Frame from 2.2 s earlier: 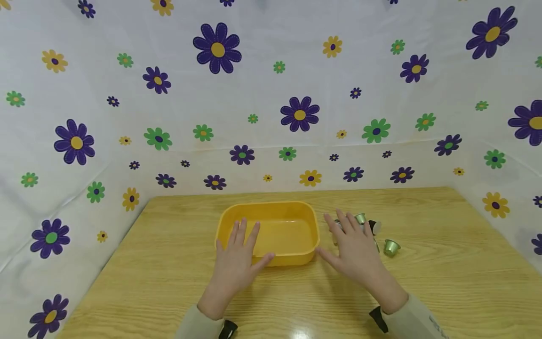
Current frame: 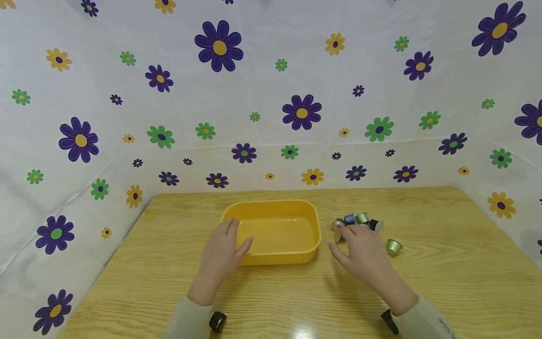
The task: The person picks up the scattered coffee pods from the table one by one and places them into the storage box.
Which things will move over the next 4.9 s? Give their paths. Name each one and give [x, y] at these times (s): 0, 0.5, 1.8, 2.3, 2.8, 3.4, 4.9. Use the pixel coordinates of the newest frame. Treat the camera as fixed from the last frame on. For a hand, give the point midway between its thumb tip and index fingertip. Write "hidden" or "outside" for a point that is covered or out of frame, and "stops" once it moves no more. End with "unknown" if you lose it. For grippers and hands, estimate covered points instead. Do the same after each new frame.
right hand: [319, 231] [327, 237] [337, 233] [341, 228] [356, 225] [376, 230] [378, 239]

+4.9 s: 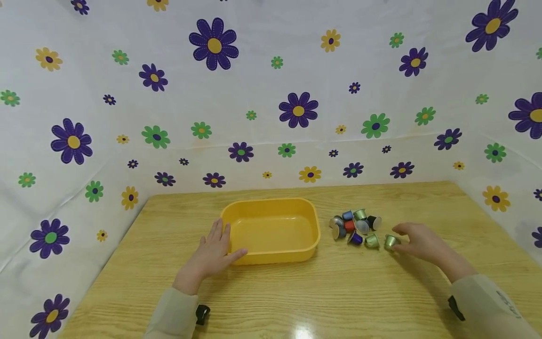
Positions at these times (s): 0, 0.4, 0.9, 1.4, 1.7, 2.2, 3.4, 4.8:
light green coffee pod: [391, 243] [391, 242] [391, 242] [390, 242] [390, 242] [392, 240] [375, 225] [353, 223]
right hand: [376, 235] [376, 238] [374, 241] [371, 242] [371, 243] [372, 240] [359, 226] [337, 222]

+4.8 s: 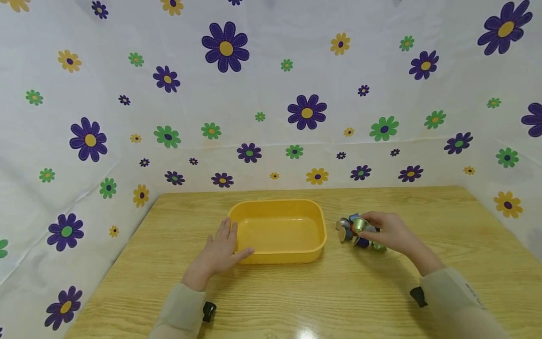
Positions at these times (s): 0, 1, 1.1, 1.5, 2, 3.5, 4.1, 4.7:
light green coffee pod: [360, 225] [340, 222] [338, 222] [331, 221] [324, 221] [294, 225] [279, 233] [267, 237]
right hand: [344, 224] [324, 221] [323, 221] [317, 220] [311, 220] [282, 225] [267, 233] [257, 236]

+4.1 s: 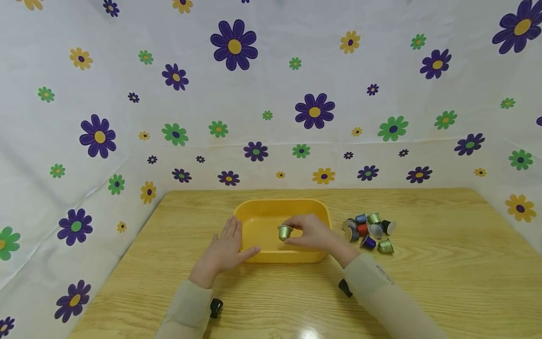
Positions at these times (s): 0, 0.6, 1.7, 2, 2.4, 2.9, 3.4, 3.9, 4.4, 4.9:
light green coffee pod: [285, 233] [273, 236] [263, 236] [261, 236] [260, 237] [259, 239] [259, 238] [260, 238] [262, 245] [262, 245]
right hand: [273, 232] [263, 235] [253, 235] stops

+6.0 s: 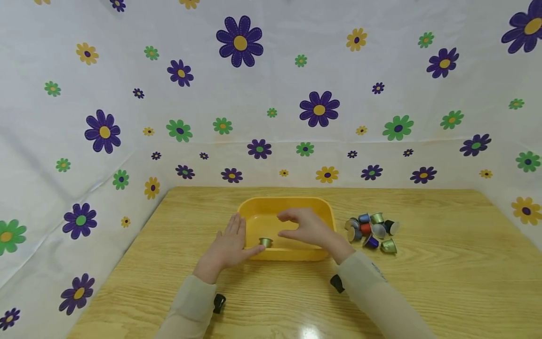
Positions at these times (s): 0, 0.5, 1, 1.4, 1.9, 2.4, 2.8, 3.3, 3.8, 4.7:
right hand: [269, 222] [279, 222] [291, 222] [300, 221] [311, 221] [330, 222] [343, 226] [357, 229] [364, 230] [370, 237]

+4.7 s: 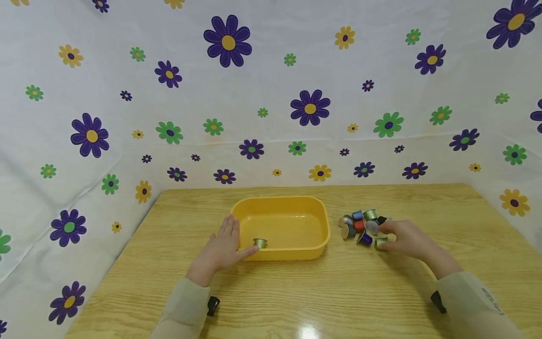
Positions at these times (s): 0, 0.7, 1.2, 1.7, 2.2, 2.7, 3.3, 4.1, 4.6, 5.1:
light green coffee pod: [381, 243] [382, 243] [382, 245] [379, 241] [375, 235] [369, 232] [362, 231] [352, 228] [345, 227] [336, 226]
right hand: [363, 234] [365, 241] [365, 241] [363, 237] [358, 230] [352, 229] [346, 229] [338, 226] [330, 225] [322, 223]

